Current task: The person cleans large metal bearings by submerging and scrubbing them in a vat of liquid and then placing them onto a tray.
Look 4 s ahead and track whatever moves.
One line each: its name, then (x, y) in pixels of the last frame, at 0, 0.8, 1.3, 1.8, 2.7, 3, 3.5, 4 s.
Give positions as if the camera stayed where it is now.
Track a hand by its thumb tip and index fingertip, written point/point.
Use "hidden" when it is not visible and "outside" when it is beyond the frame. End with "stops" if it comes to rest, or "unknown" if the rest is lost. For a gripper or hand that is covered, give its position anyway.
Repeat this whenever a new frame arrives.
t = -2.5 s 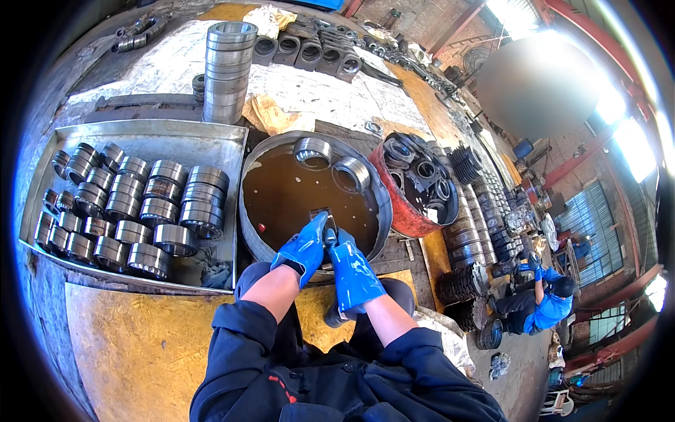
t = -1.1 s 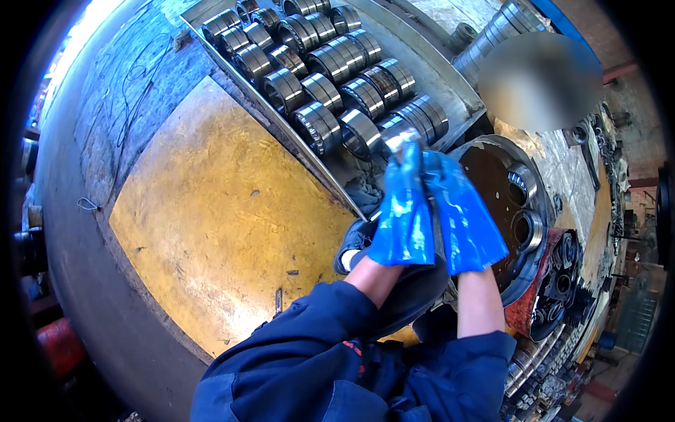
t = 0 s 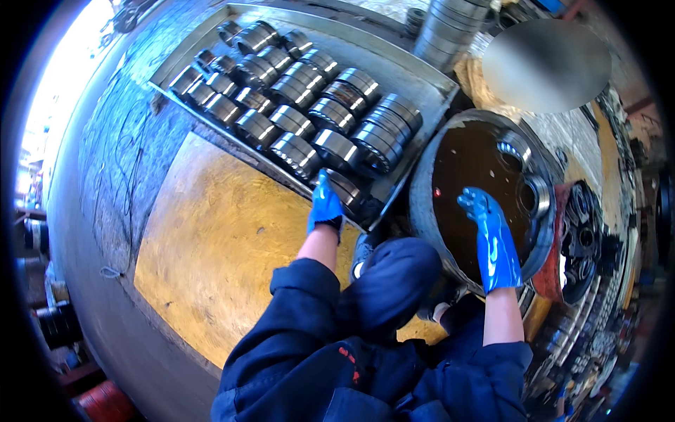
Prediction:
steel roller bearing: (342, 190) (332, 182) (329, 178) (334, 174) stops
steel roller bearing: (536, 196) (536, 196) (536, 196) (536, 196) (536, 196) (535, 192) (533, 199) (515, 220)
left hand: (340, 179)/(345, 175) (361, 170)/(340, 155) (359, 170)/(339, 153) (317, 180)/(309, 156) (489, 192)/(484, 187) (493, 188)/(488, 186) (494, 183)/(490, 182) (494, 182)/(489, 180)
right hand: (476, 207)/(467, 208) (464, 257)/(470, 254) (470, 262)/(474, 260) (462, 261)/(472, 259) (514, 226)/(532, 225) (529, 206)/(548, 194) (526, 199)/(540, 201) (502, 212)/(502, 210)

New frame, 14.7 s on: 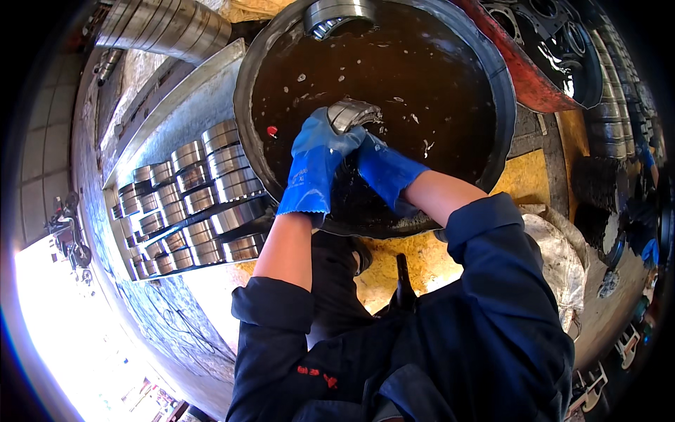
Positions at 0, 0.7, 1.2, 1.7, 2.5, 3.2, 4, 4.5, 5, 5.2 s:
steel roller bearing: (352, 119) (360, 118) (352, 119) (361, 116) (357, 117) (359, 117) (363, 116) (382, 121) (390, 129) (384, 128)
left hand: (364, 131)/(342, 111) (368, 130)/(343, 111) (366, 130)/(342, 110) (371, 129)/(350, 110) (364, 128)/(346, 112) (369, 129)/(344, 115) (370, 127)/(338, 112) (392, 145)/(361, 121) (397, 153)/(368, 127) (397, 146)/(365, 123)

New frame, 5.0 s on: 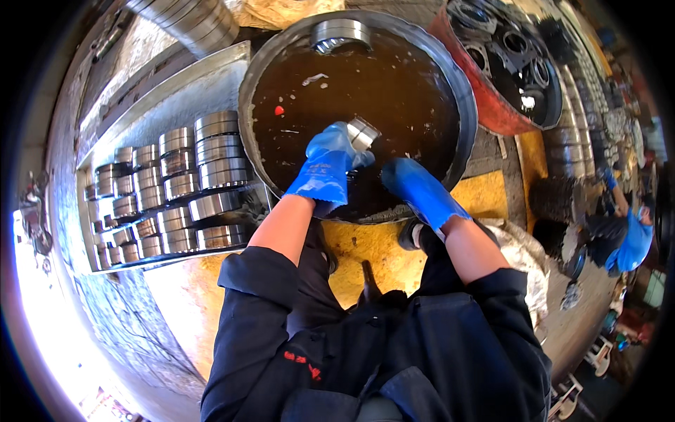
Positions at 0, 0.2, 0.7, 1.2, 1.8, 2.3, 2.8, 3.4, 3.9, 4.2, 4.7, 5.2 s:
steel roller bearing: (361, 137) (354, 136) (348, 131) (341, 146) (342, 143) (346, 143) (351, 147) (309, 149) (322, 133) (331, 150) (325, 146) (326, 148)
left hand: (365, 158)/(341, 136) (366, 153)/(338, 132) (363, 158)/(345, 134) (351, 159)/(322, 147) (370, 154)/(356, 147) (366, 163)/(361, 156) (353, 160)/(353, 152) (297, 143)/(281, 120) (308, 137)/(293, 121) (318, 139)/(301, 123) (305, 142)/(293, 122) (308, 135)/(295, 118)
right hand: (384, 172)/(386, 168) (376, 173)/(375, 168) (359, 157)/(358, 148) (360, 165)/(359, 167) (355, 166)/(353, 166) (354, 154)/(348, 153) (366, 162)/(368, 156) (346, 183)/(344, 183) (331, 137)/(357, 133) (326, 119)/(324, 124) (323, 176)/(360, 160) (319, 128)/(318, 126)

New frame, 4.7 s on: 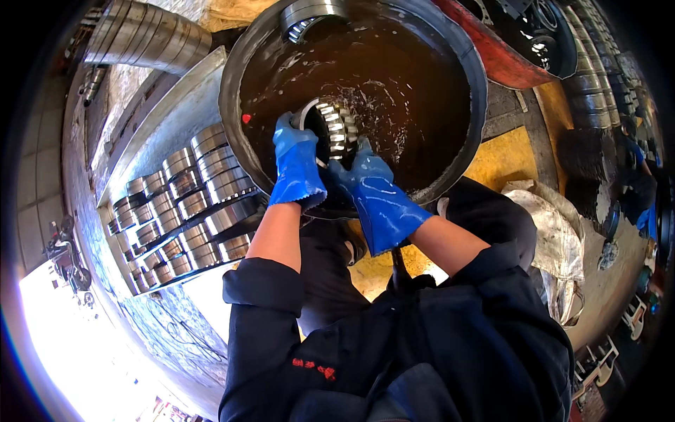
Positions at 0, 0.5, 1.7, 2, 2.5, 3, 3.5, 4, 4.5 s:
left hand: (305, 133)/(289, 115) (305, 127)/(289, 112) (309, 130)/(292, 116) (308, 131)/(290, 114) (314, 129)/(295, 114) (314, 129)/(294, 116) (310, 132)/(289, 123) (314, 133)/(292, 121) (318, 131)/(295, 118)
right hand: (330, 167)/(368, 141) (312, 119)/(314, 114) (322, 125)/(341, 110) (329, 164)/(365, 138) (316, 119)/(317, 109) (321, 124)/(330, 117) (329, 140)/(343, 107) (333, 140)/(360, 114) (337, 140)/(361, 110)

